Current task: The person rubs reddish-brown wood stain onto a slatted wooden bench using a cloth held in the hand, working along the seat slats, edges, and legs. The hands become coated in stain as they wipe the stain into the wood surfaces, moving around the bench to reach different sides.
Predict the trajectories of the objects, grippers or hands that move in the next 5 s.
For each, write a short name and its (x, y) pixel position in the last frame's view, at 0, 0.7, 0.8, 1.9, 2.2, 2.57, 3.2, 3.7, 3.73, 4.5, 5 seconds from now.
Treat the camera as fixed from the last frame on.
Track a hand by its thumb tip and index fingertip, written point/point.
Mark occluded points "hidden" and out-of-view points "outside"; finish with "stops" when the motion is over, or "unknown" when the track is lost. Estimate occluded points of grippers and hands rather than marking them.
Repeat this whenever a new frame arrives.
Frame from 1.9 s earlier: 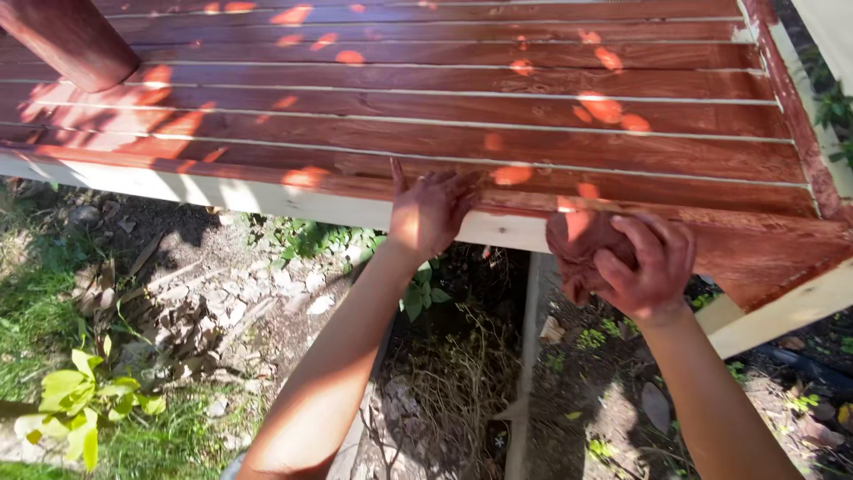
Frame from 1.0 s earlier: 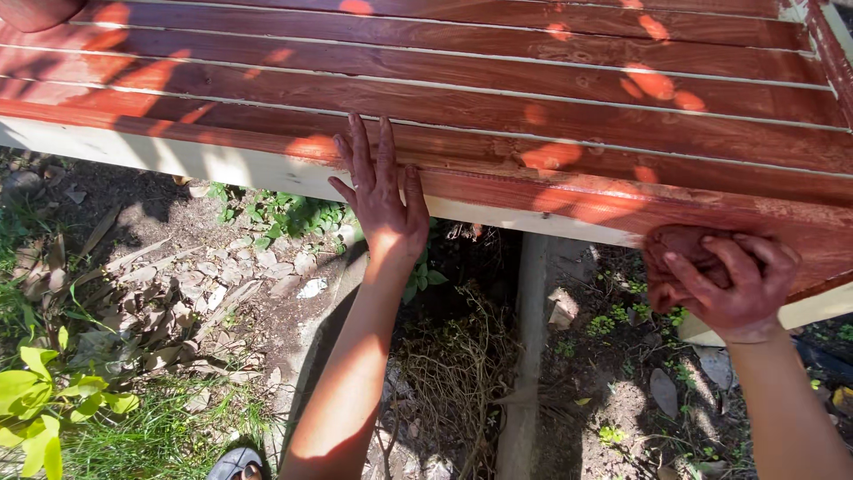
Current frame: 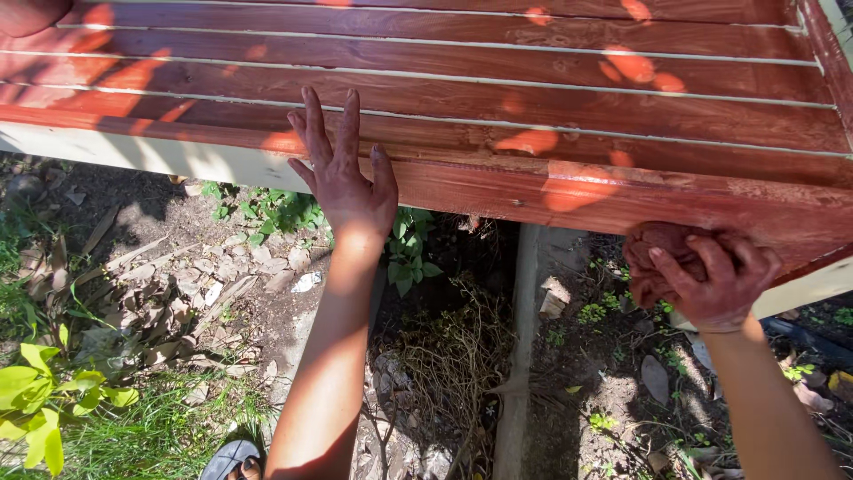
stain-soaked reddish-brown cloth: (662, 259) (420, 196) (518, 208) (408, 213) (488, 222) (368, 195) (413, 207) (303, 196) (305, 194) (404, 208) (299, 167)
left hand: (378, 152)/(354, 94) (284, 136)/(246, 95) (317, 143)/(282, 98) (349, 148)/(316, 99) (332, 140)/(304, 93) (291, 112)/(296, 107) (237, 75)/(238, 55) (234, 123)/(224, 93) (236, 128)/(225, 96) (251, 174)/(233, 131) (232, 168)/(224, 125)
right hand: (640, 272)/(651, 246) (404, 214)/(393, 184) (493, 238)/(499, 200) (401, 224)/(389, 204) (483, 243)/(466, 217) (369, 207)/(348, 183) (399, 218)/(392, 200) (300, 215)/(289, 188) (308, 211)/(298, 186) (418, 201)/(426, 205) (309, 167)/(300, 147)

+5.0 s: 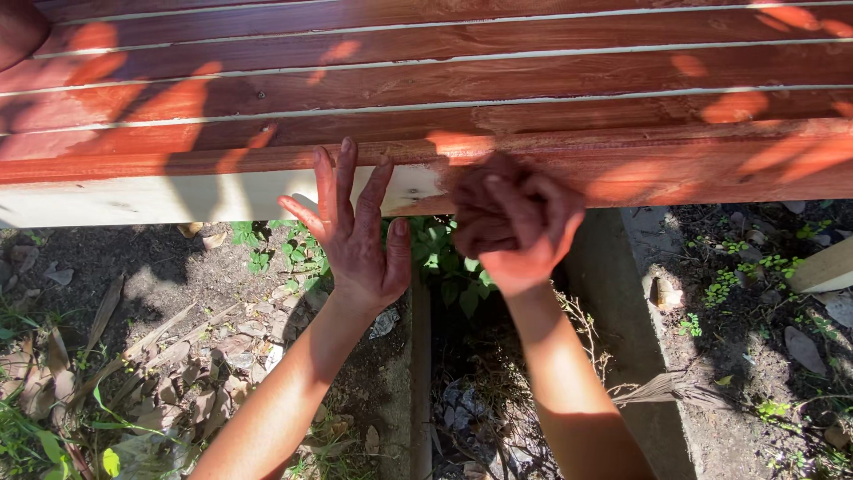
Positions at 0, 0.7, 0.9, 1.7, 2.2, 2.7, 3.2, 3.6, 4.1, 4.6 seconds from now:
stain-soaked reddish-brown cloth: (485, 200) (433, 193) (298, 197) (345, 206) (348, 216) (520, 207) (287, 197) (518, 209) (486, 186) (651, 175)
left hand: (396, 214)/(385, 160) (313, 204)/(285, 142) (218, 203)/(182, 142) (300, 198)/(253, 142) (300, 206)/(260, 146) (293, 193)/(253, 139) (226, 215)/(191, 151) (260, 200)/(240, 144) (316, 198)/(300, 143) (307, 191)/(293, 138)
right hand: (486, 197)/(504, 174) (453, 183)/(467, 156) (303, 197)/(309, 170) (342, 232)/(327, 205) (325, 240)/(330, 221) (498, 198)/(513, 191) (284, 216)/(279, 194) (485, 196)/(492, 185) (462, 169)/(474, 161) (619, 172)/(660, 166)

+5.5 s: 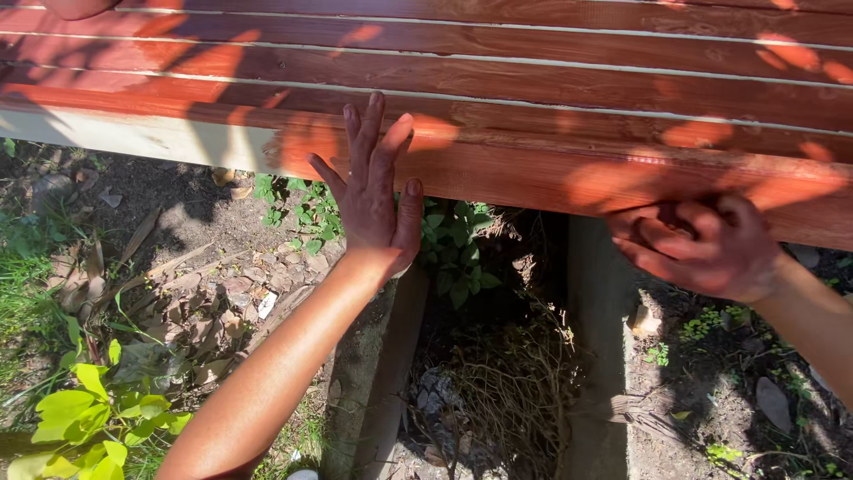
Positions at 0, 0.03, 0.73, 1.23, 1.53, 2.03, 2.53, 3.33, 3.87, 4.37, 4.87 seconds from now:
stain-soaked reddish-brown cloth: (666, 224) (699, 228) (451, 167) outside outside (629, 242) outside outside outside outside outside
left hand: (418, 174)/(404, 116) (419, 173)/(405, 115) (431, 241)/(376, 159) (694, 164)/(684, 85) (790, 192)/(762, 119) (815, 222)/(757, 148) outside/(842, 174) outside outside (844, 225)/outside (762, 183)/(772, 109)
right hand: (659, 244)/(622, 243) (685, 251)/(651, 248) (393, 204)/(388, 184) (842, 277)/outside outside (605, 261)/(620, 243) outside outside outside outside outside

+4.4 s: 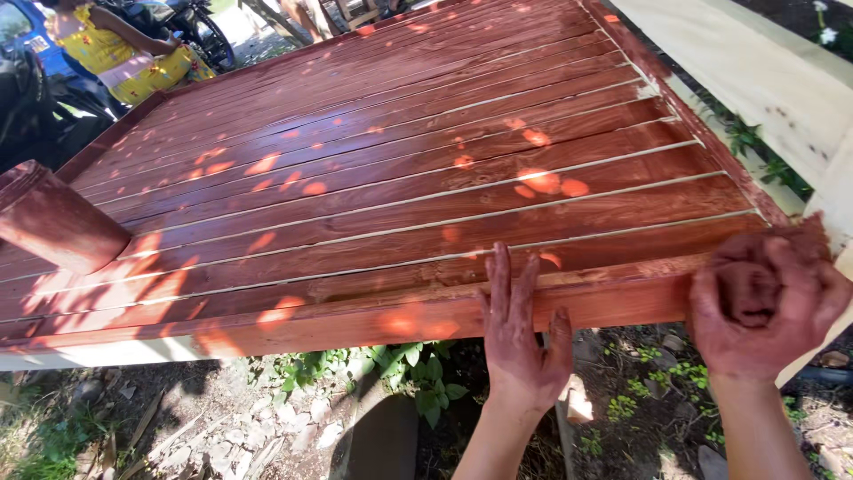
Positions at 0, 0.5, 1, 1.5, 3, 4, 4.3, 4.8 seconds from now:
stain-soaked reddish-brown cloth: (746, 287) (659, 253) (312, 288) (225, 305) outside hidden hidden hidden
left hand: (559, 310)/(532, 254) (485, 294)/(458, 248) (260, 288)/(240, 267) (187, 329)/(148, 321) outside unknown
right hand: (703, 263)/(777, 244) (599, 264)/(608, 232) (299, 312)/(299, 298) (215, 322)/(212, 290) outside unknown

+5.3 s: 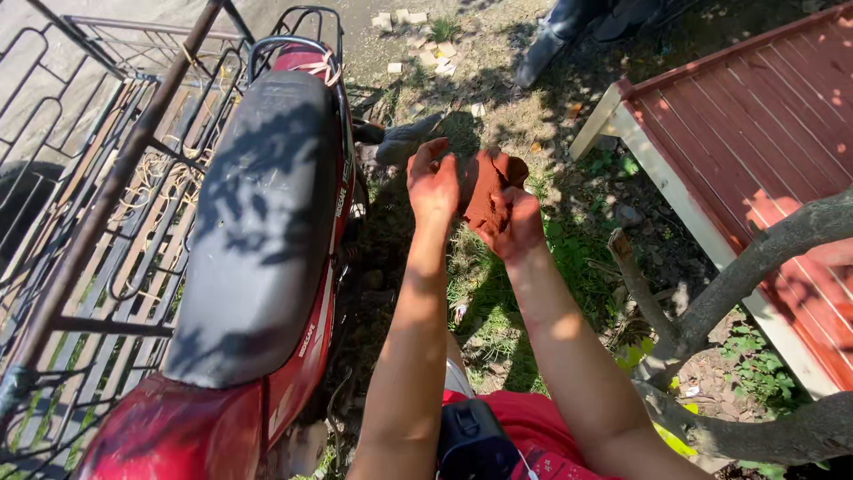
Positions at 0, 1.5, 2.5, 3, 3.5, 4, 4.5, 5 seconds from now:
stain-soaked reddish-brown cloth: (490, 191) (697, 8) outside (770, 17) (703, 112) (634, 178) (591, 171) (656, 234)
left hand: (448, 156)/(442, 142) outside outside outside/(843, 31) (735, 128)/(754, 127) (619, 136)/(633, 130) (611, 153)/(619, 153) (624, 159)/(642, 147)
right hand: (497, 195)/(489, 157) outside outside/(840, 3) (799, 27)/(833, 5) (720, 117)/(739, 121) (651, 182)/(650, 184) (579, 167)/(591, 164) (650, 228)/(661, 230)

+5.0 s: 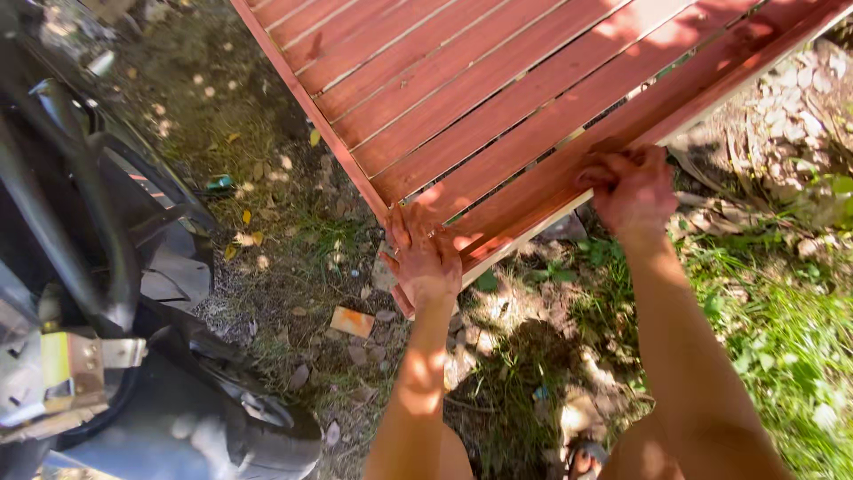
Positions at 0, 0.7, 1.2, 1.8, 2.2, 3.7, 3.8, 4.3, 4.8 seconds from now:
stain-soaked reddish-brown cloth: (606, 167) (454, 234) (461, 270) (469, 293) (481, 282) (478, 265) (477, 275) (478, 265) (477, 279)
left hand: (442, 230)/(414, 201) (421, 197)/(393, 164) (407, 200)/(372, 180) (416, 202)/(386, 185) (416, 203)/(389, 191) (412, 206)/(382, 195) (413, 209)/(383, 196) (413, 207)/(383, 196) (411, 200)/(383, 192)
right hand: (589, 178)/(597, 160) (457, 255)/(455, 228) (464, 274)/(472, 243) (470, 279)/(472, 273) (470, 267)/(467, 249) (477, 237)/(469, 225) (472, 246)/(469, 238) (468, 244)/(468, 240) (465, 263)/(472, 254)

